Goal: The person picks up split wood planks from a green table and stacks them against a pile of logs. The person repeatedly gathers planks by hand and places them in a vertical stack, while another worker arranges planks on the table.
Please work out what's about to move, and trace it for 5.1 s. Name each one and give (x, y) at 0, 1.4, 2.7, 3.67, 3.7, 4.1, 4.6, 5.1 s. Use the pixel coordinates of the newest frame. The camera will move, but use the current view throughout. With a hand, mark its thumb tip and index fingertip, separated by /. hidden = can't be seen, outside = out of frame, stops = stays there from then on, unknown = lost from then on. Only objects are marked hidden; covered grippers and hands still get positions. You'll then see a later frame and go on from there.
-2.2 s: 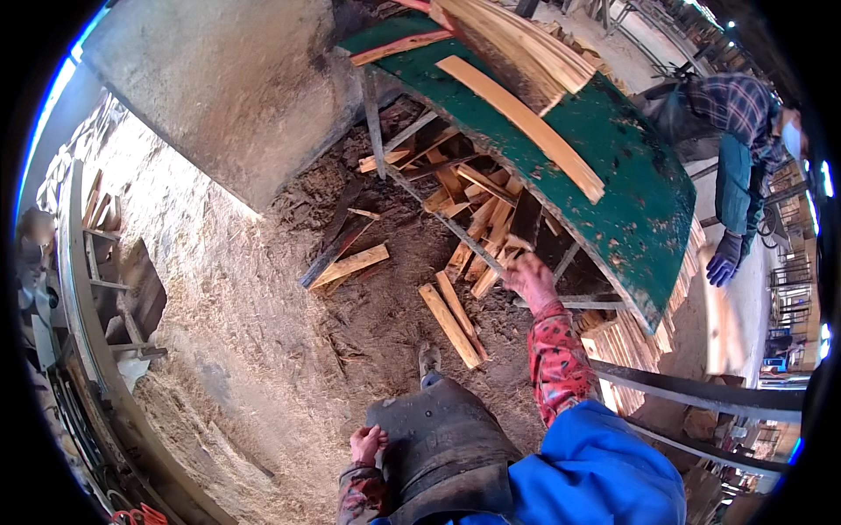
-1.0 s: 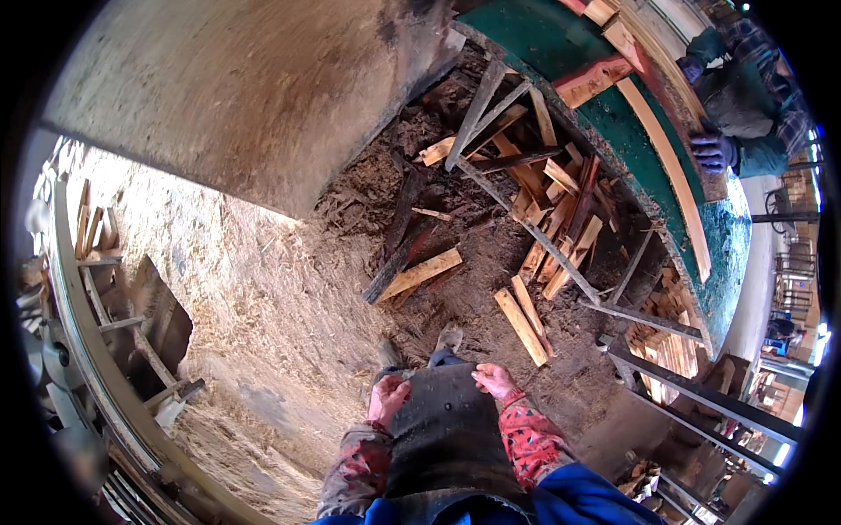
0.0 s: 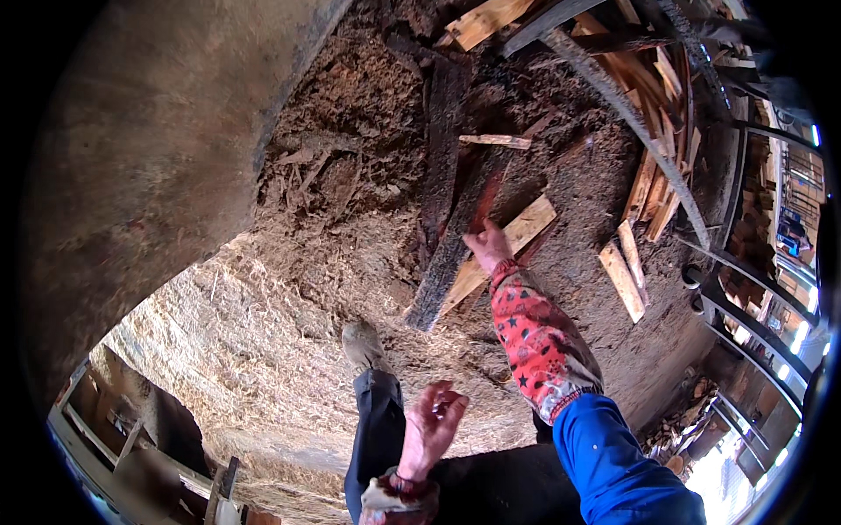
bundle of dark bark-covered slabs: (457, 239) (442, 198) (352, 345) (387, 345) (391, 345) (375, 343) (394, 331) (390, 332)
pale split wood plank: (506, 245) (506, 245) (513, 280) (491, 330) (495, 330) (457, 324) (474, 311) (465, 314)
short pale wood plank: (622, 281) (622, 281) (622, 281) (622, 281) (622, 281) (622, 281) (609, 256) (626, 250)
left hand: (466, 402)/(455, 385) (402, 355)/(400, 345) (374, 359)/(362, 346) (404, 340)/(388, 324) (406, 340)/(390, 324) (405, 346)/(395, 331) (427, 328)/(394, 322) (415, 325)/(384, 321)
right hand: (463, 234)/(482, 220) (433, 220)/(437, 207) (476, 292)/(479, 285) (454, 316)/(439, 321) (458, 314)/(443, 320) (608, 271)/(614, 268) (608, 277)/(613, 267) (617, 269)/(622, 258)

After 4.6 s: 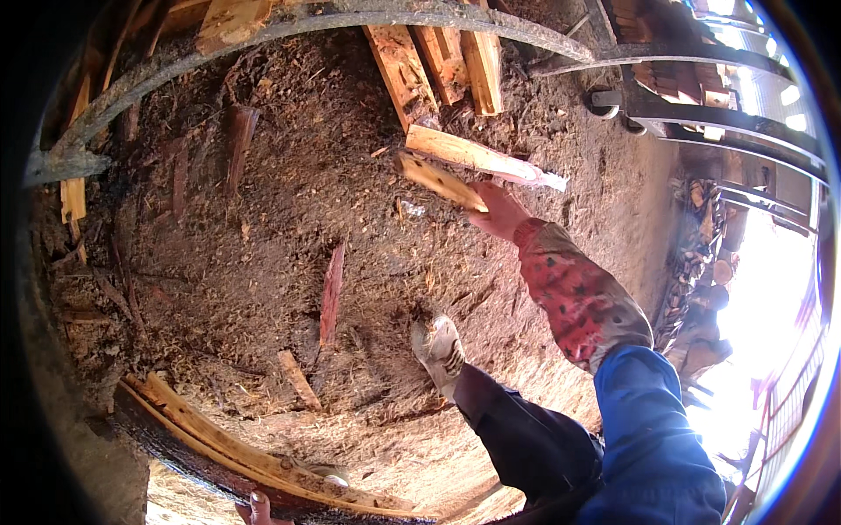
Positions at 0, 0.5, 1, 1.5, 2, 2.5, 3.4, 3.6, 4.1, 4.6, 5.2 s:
bundle of dark bark-covered slabs: (256, 483) (257, 483) (251, 484) (243, 460) (186, 513) outside hidden hidden hidden hidden hidden
pale split wood plank: (263, 462) (266, 461) (256, 465) (236, 456) (175, 490) hidden hidden hidden hidden hidden hidden
short pale wood plank: (449, 185) (470, 156) (465, 190) (244, 274) hidden hidden hidden hidden hidden hidden hidden
short tapered wood plank: (484, 157) (482, 171) (478, 200) (261, 325) hidden hidden hidden hidden hidden hidden hidden
left hand: (253, 488)/(245, 482) (245, 490)/(240, 485) (248, 496)/(240, 487) (237, 489)/(229, 467) outside/(217, 506) unknown
right hand: (470, 210)/(470, 189) (478, 187)/(476, 165) (479, 209)/(484, 180) (248, 289)/(274, 227) unknown

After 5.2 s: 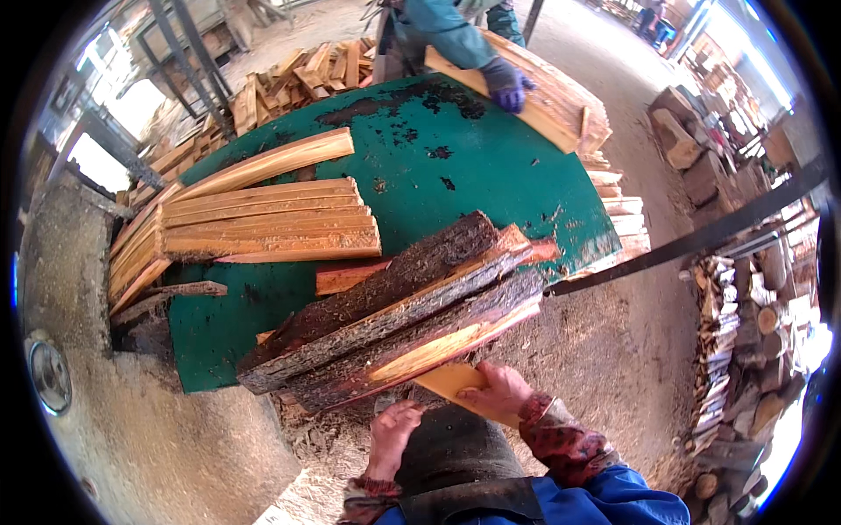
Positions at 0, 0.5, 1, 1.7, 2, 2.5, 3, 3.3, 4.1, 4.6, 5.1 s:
bundle of dark bark-covered slabs: (392, 312) (390, 318) (394, 335) (393, 366) (397, 383) (394, 426) (551, 411) (623, 413) (701, 376) (715, 393) (717, 418)
long pale flat plank: (453, 383) (476, 396) (480, 395) (485, 449) (483, 475) hidden hidden hidden hidden hidden hidden
narrow reddish plank: (427, 264) (427, 264) (406, 278) (424, 324) (423, 346) (419, 397) (589, 403) (644, 415) (709, 386) (716, 410) (716, 430)
bark slab with pale cut face: (420, 348) (419, 349) (418, 361) (408, 406) (408, 422) (381, 472) (517, 456) (605, 437) (700, 377) (719, 385) (724, 410)
left hand: (423, 413)/(420, 397) (395, 373)/(410, 354) (404, 378)/(419, 356) (405, 407)/(411, 384) (408, 425)/(409, 405) (389, 481)/(391, 448) (513, 471)/(517, 444) (591, 444)/(588, 433) (689, 381)/(682, 378) (709, 388)/(703, 389) (716, 407)/(710, 407)
right hand: (462, 394)/(482, 381) (487, 357)/(498, 344) (448, 300)/(475, 273) (469, 377)/(458, 345) (473, 422)/(462, 375) (462, 496)/(461, 435) (558, 494)/(570, 442) (607, 484)/(612, 455) (689, 418)/(685, 409) (705, 419)/(697, 420) (711, 434)/(703, 436)

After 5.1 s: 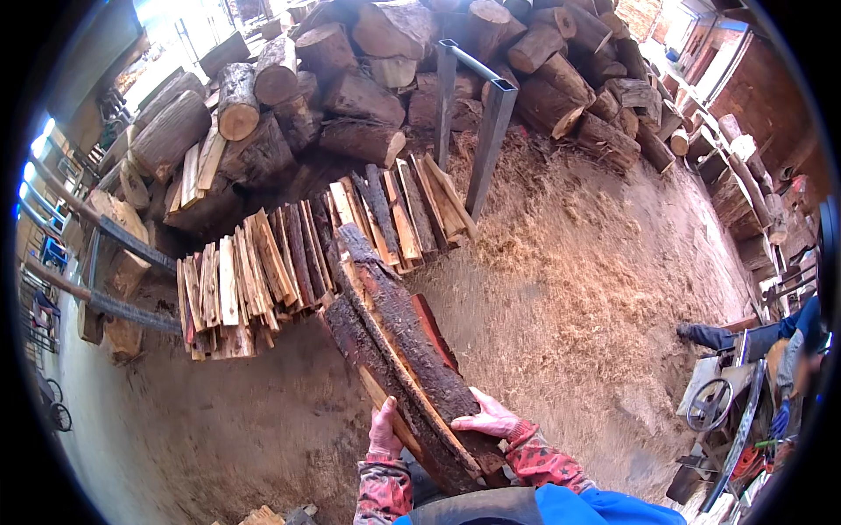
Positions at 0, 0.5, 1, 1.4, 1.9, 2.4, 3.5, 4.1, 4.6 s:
bundle of dark bark-covered slabs: (410, 361) (415, 275) (414, 198) (417, 204) (420, 209) (420, 209) hidden hidden hidden
narrow reddish plank: (436, 336) (444, 267) (438, 197) (448, 207) (450, 223) (450, 223) hidden hidden hidden
bark slab with pale cut face: (390, 391) (395, 279) (399, 194) (408, 207) (408, 208) (408, 208) hidden hidden hidden
left hand: (389, 399)/(391, 388) (396, 290)/(399, 291) (400, 210)/(402, 213) (416, 226)/(398, 228) (407, 251)/(394, 249) (403, 307)/(396, 307) (502, 353)/(499, 349) (523, 443)/(516, 435) (555, 478)/(552, 472)
right hand: (451, 423)/(454, 391) (436, 324)/(450, 315) (433, 229)/(441, 228) (441, 246)/(453, 228) (441, 286)/(451, 282) (432, 351)/(441, 356) (379, 439)/(368, 435) (398, 499)/(389, 496) outside

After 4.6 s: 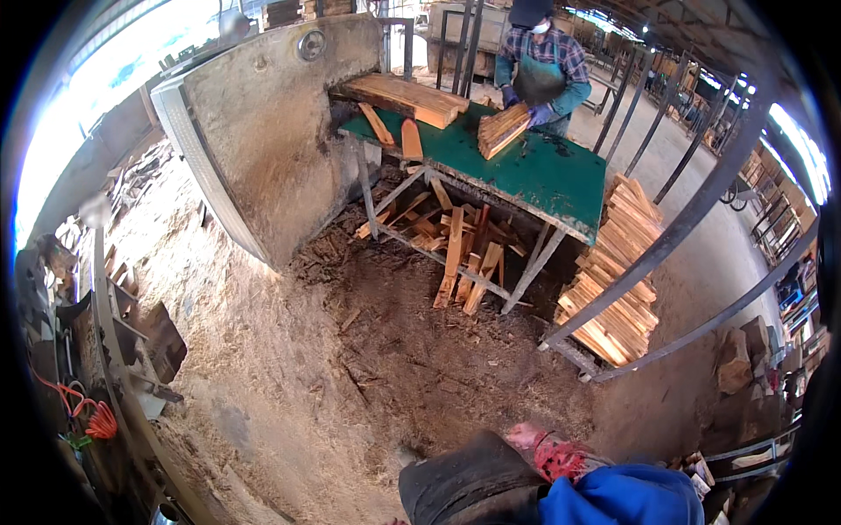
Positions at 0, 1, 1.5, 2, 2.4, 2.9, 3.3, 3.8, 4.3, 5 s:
long narrow bark strip: hidden (414, 118) (414, 118) (417, 120) (423, 127) (435, 150) (468, 168) (503, 140) (409, 128) (386, 133)
pointed orange plank: (411, 140) (411, 140) (411, 140) (399, 145) (398, 139) (414, 140) (439, 153) (467, 119) (395, 126) (382, 127)
left hand: (389, 510)/(392, 512) (343, 403)/(342, 410) (304, 286)/(304, 291) (370, 157)/(365, 151) (379, 162)/(376, 160) (374, 168)/(371, 174) (381, 157)/(380, 162) (373, 146)/(376, 146) (396, 187)/(399, 191) (416, 182)/(412, 188)
right hand: (505, 438)/(507, 435) (412, 222)/(419, 230) (401, 176)/(411, 187) (401, 173)/(401, 176) (399, 173)/(396, 177) (412, 175)/(413, 183) (453, 188)/(456, 193) (472, 158)/(476, 160) (417, 162)/(425, 158) (397, 166)/(409, 157)

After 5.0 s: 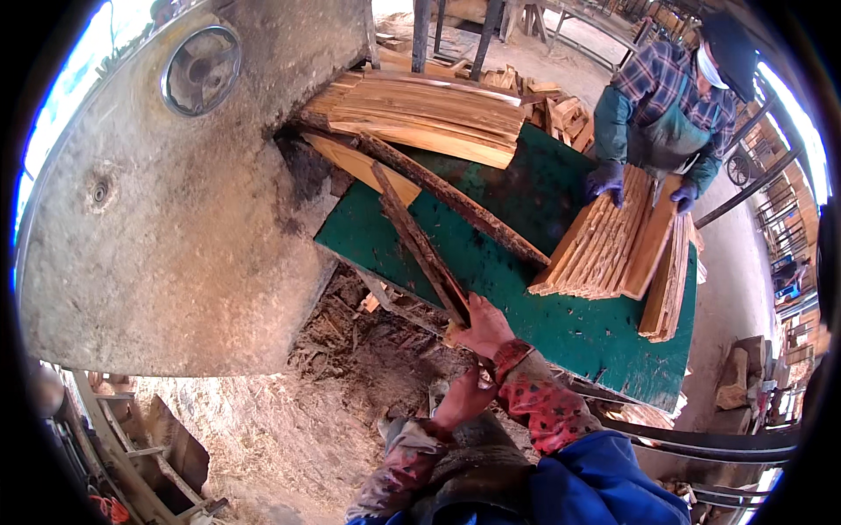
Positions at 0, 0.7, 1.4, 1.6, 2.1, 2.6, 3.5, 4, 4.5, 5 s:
long narrow bark strip: (427, 256) (456, 343) (384, 270) (379, 271) (389, 279) (389, 275) (384, 280) (376, 272) stops
narrow orange plank: (440, 295) (413, 298) (317, 237) (306, 233) (318, 237) (323, 238) (326, 240) (329, 236) stops
long bark-edged plank: (453, 197) (453, 197) (453, 197) (443, 211) (445, 211) (387, 240) (367, 241) (365, 238) (371, 245) (386, 249)
short pointed pale plank: (361, 167) (361, 167) (361, 167) (361, 167) (364, 172) (362, 224) hidden hidden hidden hidden
wide dark bark slab: hidden hidden hidden hidden (280, 97) (280, 97) (277, 114) (309, 125) (314, 135) (318, 141)
left hand: (498, 381)/(485, 371) (471, 330)/(459, 328) (387, 279)/(382, 261) (374, 271)/(372, 256) (387, 278)/(382, 269) (388, 273)/(382, 270) (391, 273)/(383, 271) (390, 271)/(382, 269) stops
right hand: (457, 331)/(472, 301) (479, 375)/(484, 339) (394, 266)/(398, 238) (401, 232)/(407, 205) (406, 222)/(409, 181) (443, 295)/(435, 248) (381, 222)/(384, 187) (384, 222)/(392, 185) (391, 221)/(411, 195) (437, 241)/(454, 235)

